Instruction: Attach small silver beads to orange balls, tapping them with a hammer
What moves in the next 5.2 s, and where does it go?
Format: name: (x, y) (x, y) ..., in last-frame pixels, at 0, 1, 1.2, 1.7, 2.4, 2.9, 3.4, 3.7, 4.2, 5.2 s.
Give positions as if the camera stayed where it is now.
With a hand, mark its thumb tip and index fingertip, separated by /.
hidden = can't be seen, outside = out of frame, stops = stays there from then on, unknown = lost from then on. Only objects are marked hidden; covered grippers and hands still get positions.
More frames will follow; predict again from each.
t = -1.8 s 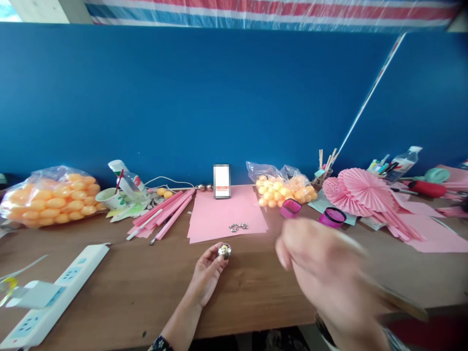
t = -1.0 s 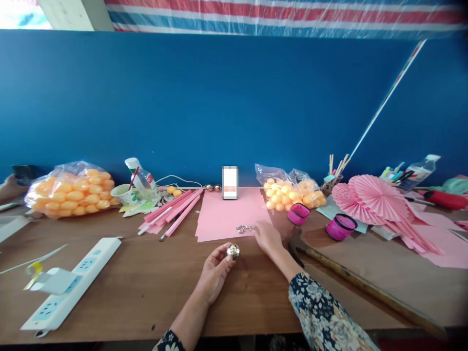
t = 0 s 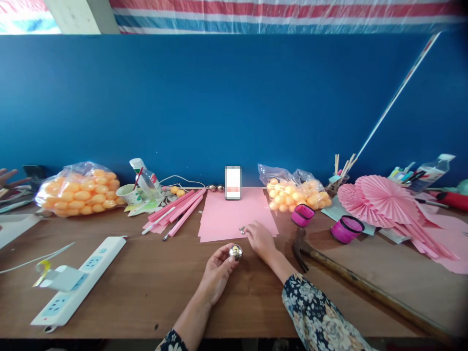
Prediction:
left hand: (233, 257)/(232, 246) (234, 260)/(233, 246) (235, 261)/(232, 244) (238, 263)/(233, 247) stops
right hand: (249, 232)/(246, 233) (248, 251)/(247, 251) (247, 249)/(246, 250) (243, 255)/(243, 256) (243, 255)/(244, 258) (243, 256)/(245, 258) (243, 255)/(244, 258) (243, 257)/(245, 259) (246, 256)/(247, 260) (246, 253)/(248, 255)

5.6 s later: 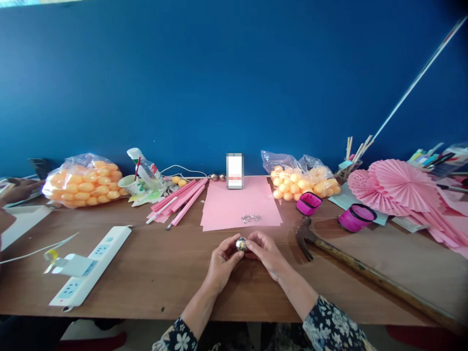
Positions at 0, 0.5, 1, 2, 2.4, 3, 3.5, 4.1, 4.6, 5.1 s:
claw hammer with wooden handle: (360, 270) (360, 270) (360, 270) (351, 276) (335, 295) (291, 296) (291, 291) (287, 291) stops
right hand: (247, 240)/(250, 242) (246, 242)/(246, 241) (247, 240)/(246, 243) (334, 261)/(323, 249) (313, 280)/(305, 272) (275, 285)/(268, 274) (274, 281)/(266, 266) (273, 282)/(265, 266) unknown

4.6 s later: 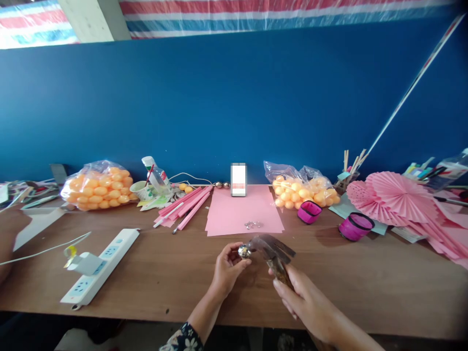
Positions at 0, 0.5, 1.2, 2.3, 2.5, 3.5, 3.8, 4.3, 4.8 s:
claw hammer with wooden handle: (287, 287) (287, 287) hidden (284, 281) (288, 278) (288, 281) (287, 282) (290, 283) (341, 280)

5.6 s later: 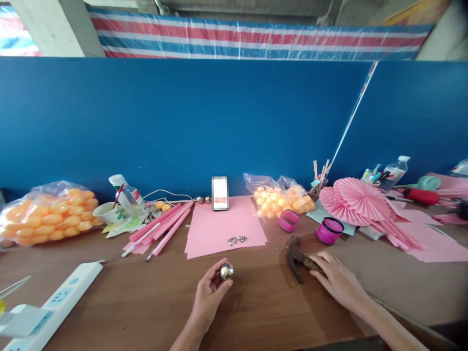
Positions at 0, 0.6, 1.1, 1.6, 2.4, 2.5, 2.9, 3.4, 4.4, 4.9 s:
silver-studded orange ball: (227, 271) (227, 271) (226, 272) (227, 272) (233, 263) (234, 251) (235, 236) (238, 242) stops
left hand: (230, 281)/(225, 260) (230, 281)/(226, 260) (230, 283)/(226, 261) (230, 283)/(226, 262) (237, 273)/(233, 252) (239, 259)/(236, 241) (240, 242)/(234, 228) (242, 249)/(237, 234) stops
right hand: (315, 269)/(310, 259) (290, 251)/(284, 240) (249, 239)/(246, 236) (248, 239)/(246, 239) (248, 238)/(247, 240) (249, 238)/(247, 240) (249, 237)/(248, 239) (249, 238)/(248, 241) (250, 236)/(248, 238) (248, 235)/(247, 236)

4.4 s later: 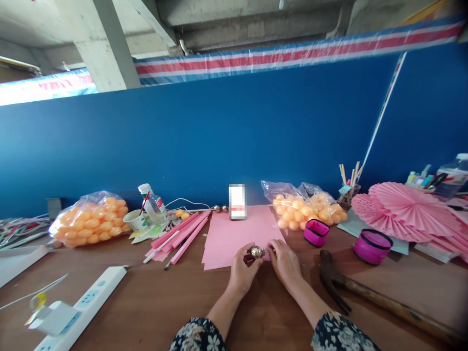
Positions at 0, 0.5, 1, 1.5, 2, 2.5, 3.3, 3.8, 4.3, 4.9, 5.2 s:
right hand: (271, 247)/(269, 250) (269, 246)/(268, 248) (269, 246)/(266, 245) (270, 246)/(266, 245) (268, 247)/(266, 247) (260, 250)/(260, 252) (259, 251)/(258, 254) (258, 252)/(257, 256) (258, 252)/(258, 257) (260, 250)/(260, 253) (260, 250)/(260, 252)

